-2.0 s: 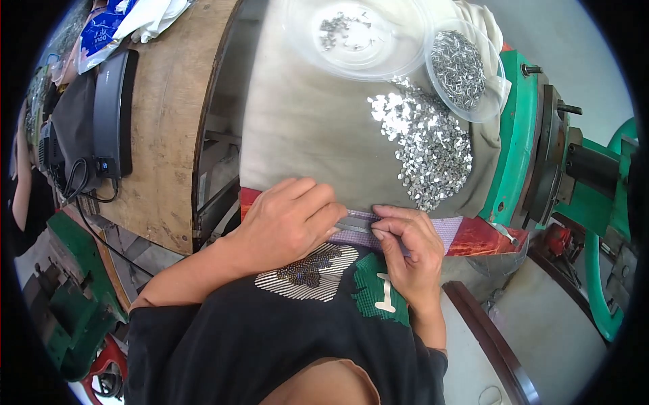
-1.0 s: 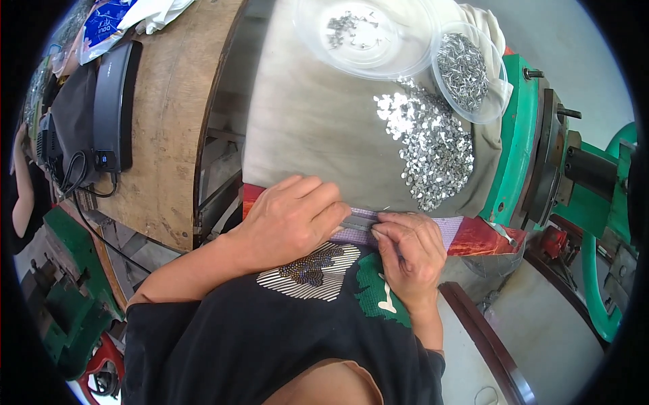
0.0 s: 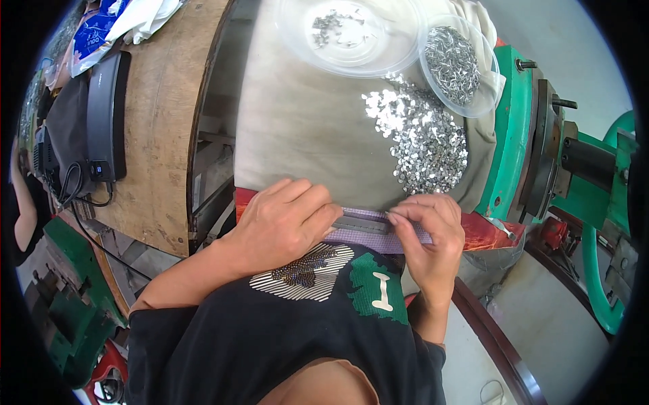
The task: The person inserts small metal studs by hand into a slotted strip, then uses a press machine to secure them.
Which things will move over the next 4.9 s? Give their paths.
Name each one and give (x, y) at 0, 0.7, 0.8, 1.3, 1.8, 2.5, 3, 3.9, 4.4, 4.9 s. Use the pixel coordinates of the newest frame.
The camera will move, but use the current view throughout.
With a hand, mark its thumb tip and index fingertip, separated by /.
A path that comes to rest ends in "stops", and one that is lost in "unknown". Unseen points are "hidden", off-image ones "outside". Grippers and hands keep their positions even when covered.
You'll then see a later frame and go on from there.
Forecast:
slotted dark metal strip: (357, 226) (356, 227) (355, 225) (351, 222) (428, 226) (534, 220) (528, 225) (521, 222) (517, 223) (520, 217)
plain dark metal cover bar: (361, 217) (361, 218) (358, 217) (353, 217) (432, 219) (536, 219) (530, 226) (521, 225) (519, 225) (521, 219)
left hand: (326, 226)/(332, 213) (326, 226)/(332, 215) (324, 226)/(331, 213) (312, 227)/(320, 208) (373, 214)/(397, 199) (523, 187)/(542, 188) (525, 193)/(537, 191) (500, 220)/(526, 220) (496, 220)/(523, 219) (500, 213)/(524, 209)
right hand: (391, 219)/(399, 216) (383, 241)/(387, 235) (379, 242)/(383, 231) (379, 234)/(386, 220) (438, 240)/(455, 233) (509, 242)/(525, 242) (499, 245)/(512, 249) (491, 238)/(504, 242) (490, 241)/(503, 243) (492, 232)/(507, 235)

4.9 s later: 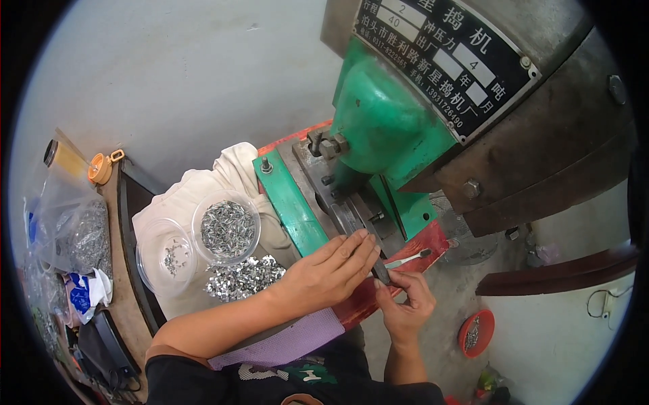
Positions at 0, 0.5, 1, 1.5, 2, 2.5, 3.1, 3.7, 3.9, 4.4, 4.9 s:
slotted dark metal strip: (374, 259) (361, 240) (367, 242) (360, 234) (360, 234) (358, 227) (351, 197) (348, 199) (349, 200) (350, 202) (354, 224)
plain dark metal cover bar: (378, 258) (367, 239) (372, 240) (365, 232) (365, 232) (363, 224) (356, 195) (353, 197) (353, 198) (354, 200) (359, 222)
right hand: (374, 284)/(390, 274) (369, 264)/(380, 254) (380, 212)/(379, 211) (394, 212)/(389, 206) (585, 195)/(588, 181) (613, 158)/(611, 149) (623, 153)/(617, 146) (626, 154)/(619, 149) (623, 148)/(615, 144) (621, 146)/(611, 140) (625, 177)/(620, 171)

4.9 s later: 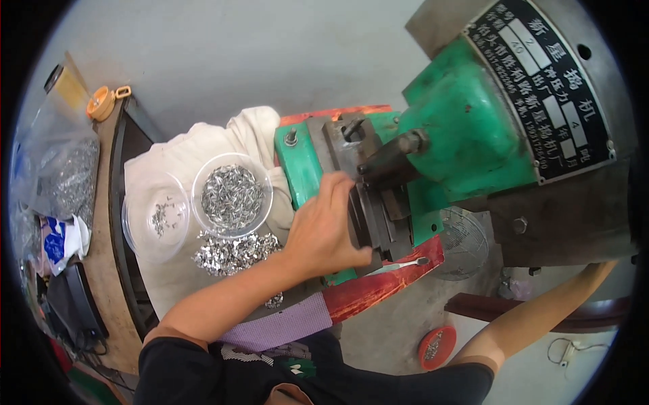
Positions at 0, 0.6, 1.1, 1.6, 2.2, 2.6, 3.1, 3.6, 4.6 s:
slotted dark metal strip: (371, 221) (371, 235) (375, 236) (376, 236) (376, 242) (395, 276) (261, 321) (217, 316) (217, 313)
plain dark metal cover bar: (376, 220) (377, 233) (381, 234) (381, 234) (381, 240) (399, 274) (264, 316) (216, 312) (237, 319)
left hand: (362, 247)/(350, 183) (360, 268)/(348, 203) (363, 269)/(359, 196) (362, 270)/(363, 194) (351, 273)/(358, 202) (323, 277)/(336, 249) (240, 327)/(249, 306) (216, 322)/(220, 307) (214, 334)/(214, 306)
right hand: (615, 243)/(612, 237) (547, 234)/(571, 245) (398, 219)/(397, 221) (398, 223)/(399, 226) (367, 273)/(391, 275) (389, 298)/(403, 293) (290, 328)/(294, 317) (244, 322)/(233, 306) (273, 326)/(266, 309)

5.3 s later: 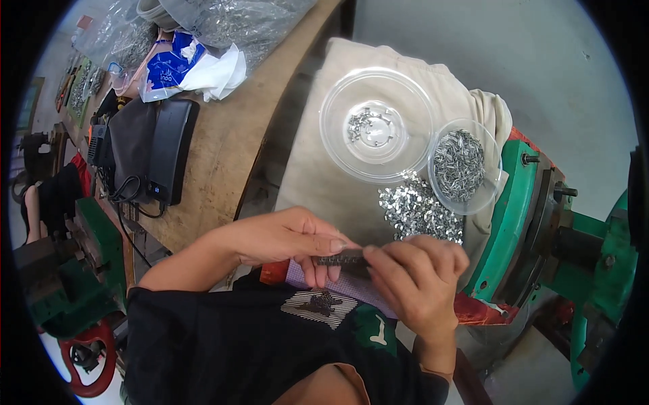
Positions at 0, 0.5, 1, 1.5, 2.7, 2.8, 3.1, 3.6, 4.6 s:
slotted dark metal strip: (345, 259) (395, 117) (372, 228) (342, 240) (365, 281) (365, 283) (368, 286) (372, 288) (376, 284)
plain dark metal cover bar: hidden hidden hidden (421, 306) (430, 297) (430, 297) (432, 295) (442, 293) (397, 270)
left hand: (342, 243)/(357, 256) (361, 129)/(381, 105) (334, 220)/(351, 220) (323, 223)/(315, 246) (341, 271)/(329, 280) (344, 275)/(332, 284) (346, 292)/(347, 276) (338, 293)/(336, 285) (358, 264)/(363, 257)
right hand: (371, 278)/(370, 257) (385, 290)/(393, 282) (371, 293)/(376, 284) (353, 281)/(357, 278) (385, 302)/(399, 294) (386, 301)/(400, 294) (409, 300)/(420, 293) (419, 299)/(427, 293) (422, 286)/(428, 279)

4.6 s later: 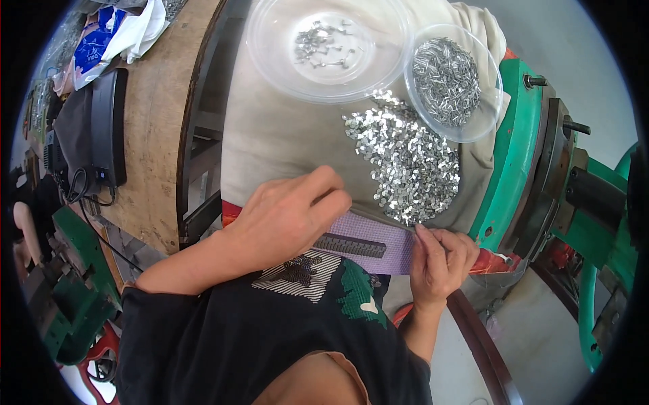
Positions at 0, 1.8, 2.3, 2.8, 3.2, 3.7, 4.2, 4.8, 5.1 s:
plain dark metal cover bar: (381, 219) (345, 231) stops
left hand: (332, 215)/(336, 206) (328, 214)/(344, 199) (351, 203)/(360, 188) (325, 206)/(334, 193) (340, 210)/(346, 201) (317, 209)/(322, 201) (322, 235)/(322, 227) (329, 246)/(328, 233) (327, 246)/(326, 234)
right hand: (415, 235)/(420, 227) (386, 227)/(385, 212) (393, 226)/(393, 220) (371, 216)/(375, 212) (353, 250)/(352, 242) (373, 214)/(370, 209) (370, 209)/(369, 204) (362, 228)/(365, 215) (385, 205)/(383, 192)

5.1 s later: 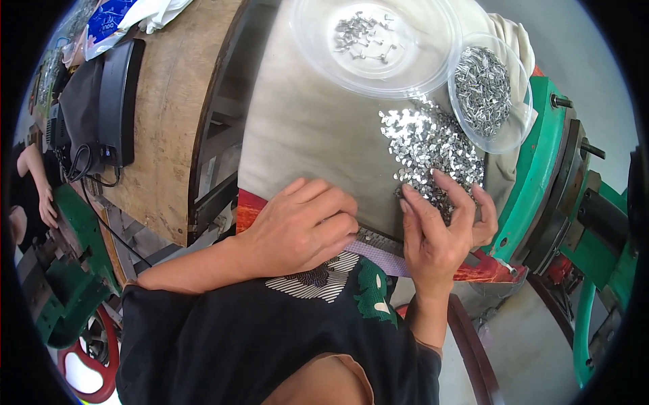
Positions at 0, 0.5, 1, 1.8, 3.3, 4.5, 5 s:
left hand: (346, 243)/(347, 231) (356, 246)/(357, 233) (361, 245)/(363, 236) (355, 246)/(357, 233) (352, 250)/(356, 234) (366, 248)/(370, 239) (367, 253)/(373, 241)
right hand: (407, 206)/(408, 192) (401, 192)/(403, 189) (397, 239)/(401, 235) (397, 238)/(403, 240) (401, 238)/(407, 233) (410, 228)/(414, 223) (407, 218)/(409, 218)

